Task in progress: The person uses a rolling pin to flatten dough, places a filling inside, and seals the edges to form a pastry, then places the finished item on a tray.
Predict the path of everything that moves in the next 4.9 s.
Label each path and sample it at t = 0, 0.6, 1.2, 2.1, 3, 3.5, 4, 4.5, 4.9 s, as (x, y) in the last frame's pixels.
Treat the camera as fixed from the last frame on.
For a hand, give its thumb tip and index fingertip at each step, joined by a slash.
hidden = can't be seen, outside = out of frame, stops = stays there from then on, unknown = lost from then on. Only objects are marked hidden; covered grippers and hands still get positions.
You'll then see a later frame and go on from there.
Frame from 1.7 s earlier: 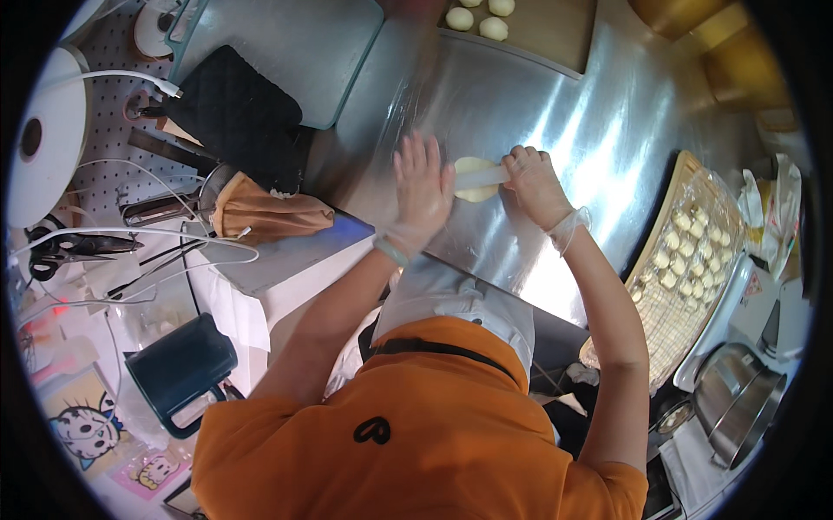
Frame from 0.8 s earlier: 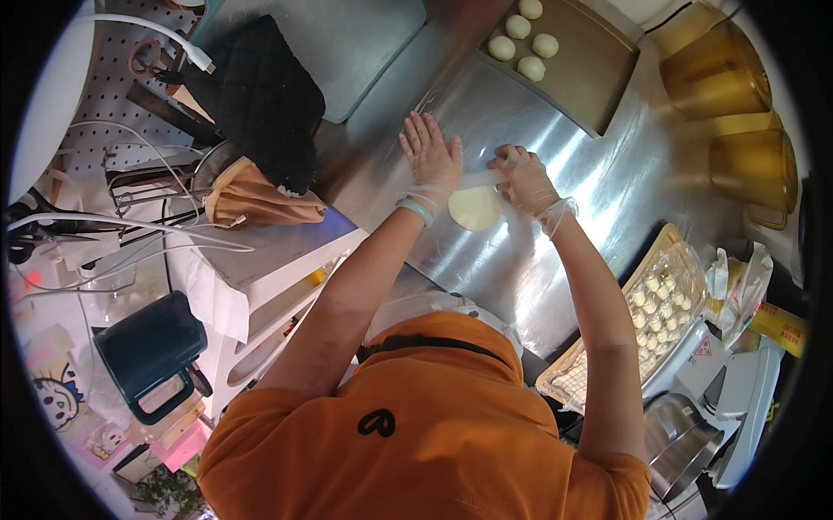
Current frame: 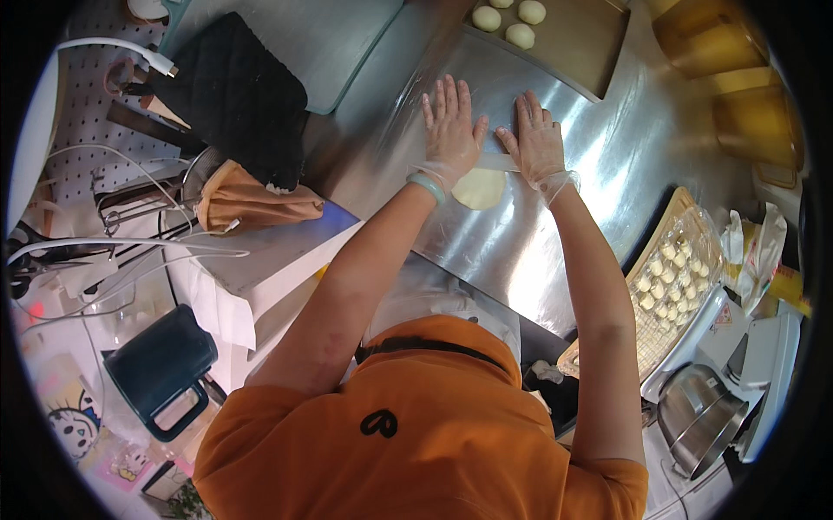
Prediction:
white rolling pin: (492, 161) (499, 203) (513, 177) (459, 196) (490, 207) (481, 204) (450, 203) (480, 219) (504, 227)
left hand: (485, 120)/(461, 84) (503, 167)/(500, 123) (541, 127)/(540, 84) (462, 164)/(476, 124) (469, 198)/(456, 160) (497, 150)/(513, 114) (447, 172)/(475, 148) (493, 185)/(525, 169) (552, 203)/(581, 182)
right hand: (500, 132)/(522, 103) (503, 214)/(527, 197) (518, 202)/(530, 187) (477, 225)/(474, 194) (502, 209)/(511, 178) (489, 235)/(498, 224) (450, 236)/(464, 208) (465, 246)/(488, 226) (481, 247)/(503, 231)

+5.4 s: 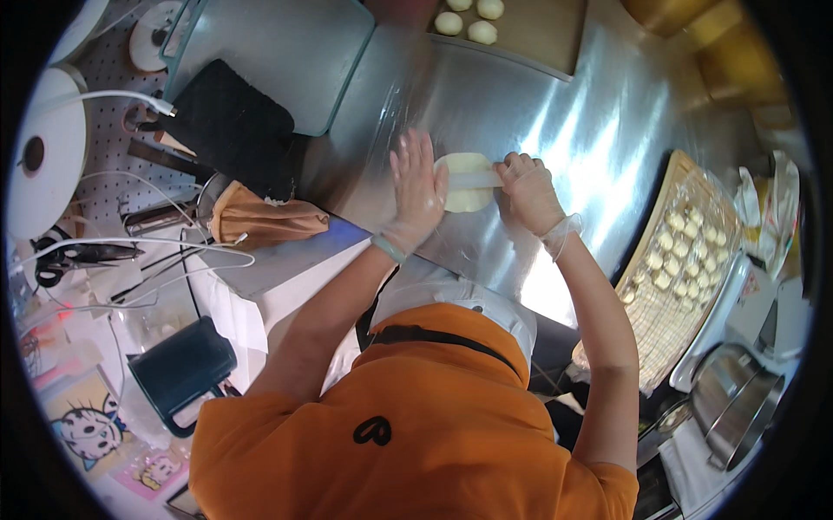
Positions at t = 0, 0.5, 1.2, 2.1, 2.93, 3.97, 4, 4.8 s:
white rolling pin: (470, 181) (461, 155) (480, 178) (552, 143) stops
pale dough wrapper: (465, 182) (467, 184) (466, 184) (468, 180) (467, 183) (463, 189) (462, 189) (448, 200)
left hand: (445, 169)/(422, 135) (440, 139)/(412, 113) (467, 155)/(450, 120) (452, 169)/(451, 139) (457, 169)/(463, 148) (463, 165)/(468, 161) (461, 167)/(466, 162) (429, 218)/(435, 208)
right hand: (511, 188)/(500, 172) (461, 125)/(467, 87) (496, 189)/(510, 169) (517, 162)/(528, 138) (484, 162)/(485, 154) (484, 176)/(484, 170) (483, 178)/(483, 173) (455, 226)/(455, 220)

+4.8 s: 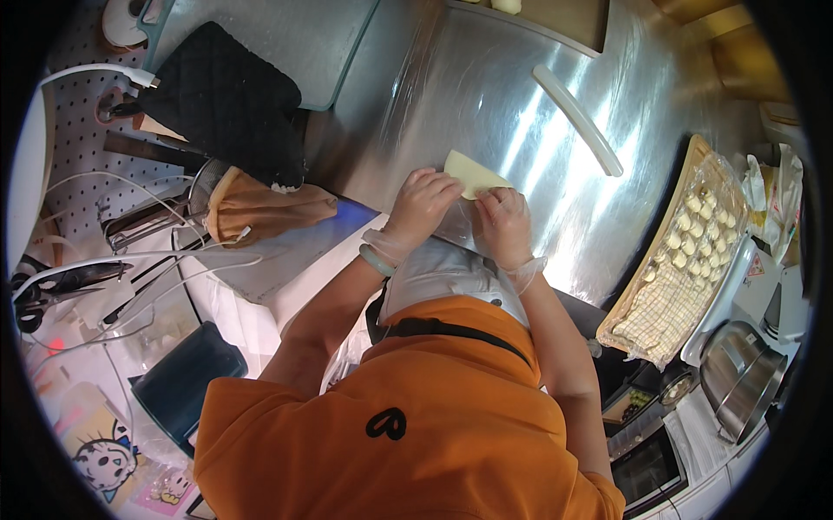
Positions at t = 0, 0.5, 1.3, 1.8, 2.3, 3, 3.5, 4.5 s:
pale dough wrapper: (474, 177) (463, 195) (597, 286) (618, 384) (629, 433) (654, 433) (663, 418) (675, 428)
green filling ball: hidden hidden hidden hidden hidden hidden (623, 382) (657, 420)
left hand: (453, 197)/(460, 186) (449, 203)/(450, 196) (597, 174)/(634, 251) (659, 354)/(643, 378) (661, 423)/(642, 429) (675, 424)/(655, 429) (684, 410)/(665, 405) (687, 430)/(679, 414)
right hand: (481, 205)/(481, 198) (475, 206)/(479, 198) (654, 288)/(658, 261) (599, 410)/(613, 391) (593, 438)/(599, 427) (624, 414)/(624, 409) (625, 385)/(618, 385) (655, 425)/(659, 419)

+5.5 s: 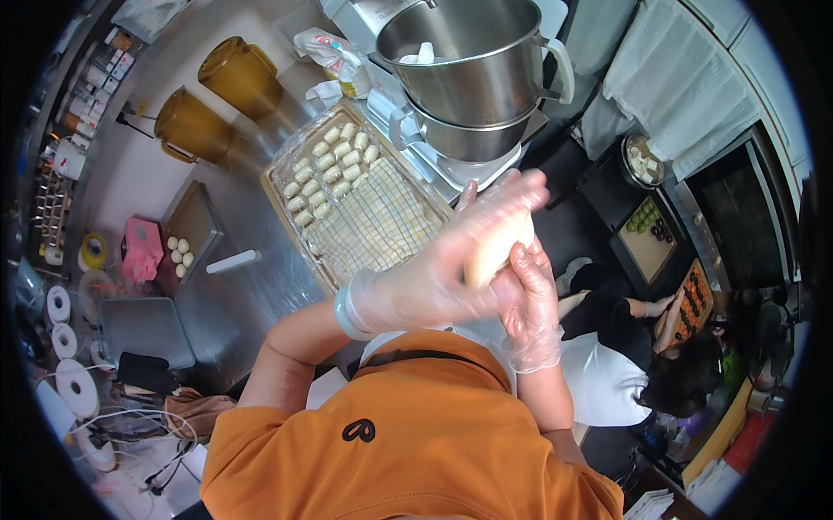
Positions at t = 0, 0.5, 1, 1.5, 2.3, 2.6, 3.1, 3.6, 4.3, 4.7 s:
pale dough wrapper: (500, 244) (517, 256) (496, 251) (479, 271) (471, 274) (467, 293) (467, 258) (459, 240) (454, 243) (464, 253)
green filling ball: hidden hidden hidden hidden hidden hidden hidden hidden (458, 243) (474, 256)
left hand: (533, 305)/(536, 192) (528, 286)/(539, 222) (508, 296)/(500, 207) (497, 303)/(518, 227) (483, 303)/(503, 233) (490, 335)/(509, 242) (497, 304)/(484, 183) (494, 289)/(456, 140) (466, 279)/(490, 227) (473, 235)/(498, 219)
right hand: (517, 242)/(502, 206) (541, 234)/(509, 219) (517, 218)/(482, 211) (498, 237)/(464, 232) (515, 236)/(473, 224) (492, 251)/(448, 244) (513, 234)/(453, 231) (499, 240)/(469, 220) (460, 279)/(472, 227) (460, 302)/(469, 245)

